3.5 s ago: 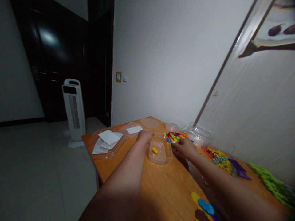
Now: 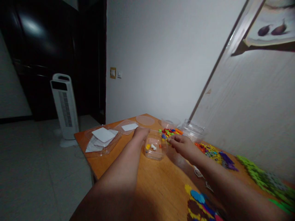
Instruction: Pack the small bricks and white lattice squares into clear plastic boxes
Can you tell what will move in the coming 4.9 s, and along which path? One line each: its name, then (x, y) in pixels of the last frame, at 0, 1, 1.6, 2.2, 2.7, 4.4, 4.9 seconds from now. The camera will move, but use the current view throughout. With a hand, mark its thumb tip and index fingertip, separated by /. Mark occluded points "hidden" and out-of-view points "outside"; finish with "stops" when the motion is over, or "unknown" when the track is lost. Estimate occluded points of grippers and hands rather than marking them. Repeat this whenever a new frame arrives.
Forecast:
small yellow brick: (169, 140) (154, 156) stops
right hand: (168, 139)/(171, 145) (170, 138)/(174, 142) (189, 150)/(192, 152) (178, 142)/(184, 145) (185, 146)/(187, 149) (187, 148)/(189, 149) (185, 148)/(188, 149)

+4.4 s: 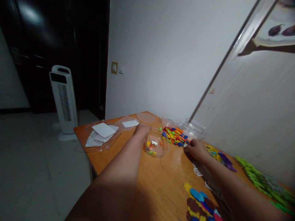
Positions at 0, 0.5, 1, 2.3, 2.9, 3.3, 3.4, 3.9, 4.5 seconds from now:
small blue brick: (183, 144) (184, 145) (176, 136) (160, 144) stops
small white brick: hidden hidden hidden hidden (188, 145) (178, 142) (172, 139) (153, 142) hidden
right hand: (187, 147)/(188, 148) (184, 147)/(187, 148) (175, 133)/(178, 139) (182, 131)/(183, 135) (187, 147)/(190, 151) (176, 142)/(180, 145) (174, 139)/(178, 142) (182, 146)/(186, 149) (179, 133)/(182, 137)

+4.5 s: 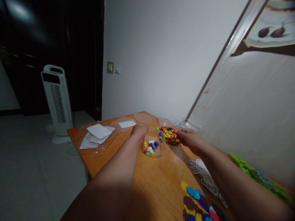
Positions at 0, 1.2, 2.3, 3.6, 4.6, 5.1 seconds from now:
right hand: (176, 133)/(179, 136) (174, 139)/(176, 142) (177, 139)/(177, 138) (176, 137)/(177, 139) (174, 139)/(175, 141) (168, 137)/(170, 139)

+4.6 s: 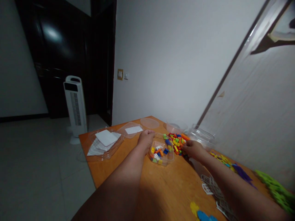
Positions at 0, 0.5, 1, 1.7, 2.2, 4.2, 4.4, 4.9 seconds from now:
right hand: (183, 148)/(184, 150) (176, 145)/(179, 148) (177, 139)/(178, 144) (169, 151)/(174, 153) (174, 145)/(174, 147) (182, 149)/(181, 150) (182, 152)/(181, 153) (183, 153)/(184, 152)

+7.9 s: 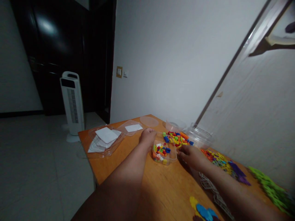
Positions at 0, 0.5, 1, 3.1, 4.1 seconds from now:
right hand: (180, 153)/(180, 154) (180, 141)/(181, 145) (185, 148)/(189, 154) (185, 153)/(189, 156) (180, 152)/(181, 152)

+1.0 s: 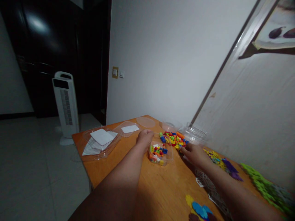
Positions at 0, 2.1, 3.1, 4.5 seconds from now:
right hand: (181, 148)/(185, 154) (181, 153)/(185, 156) (176, 152)/(177, 151) (178, 150)/(179, 150)

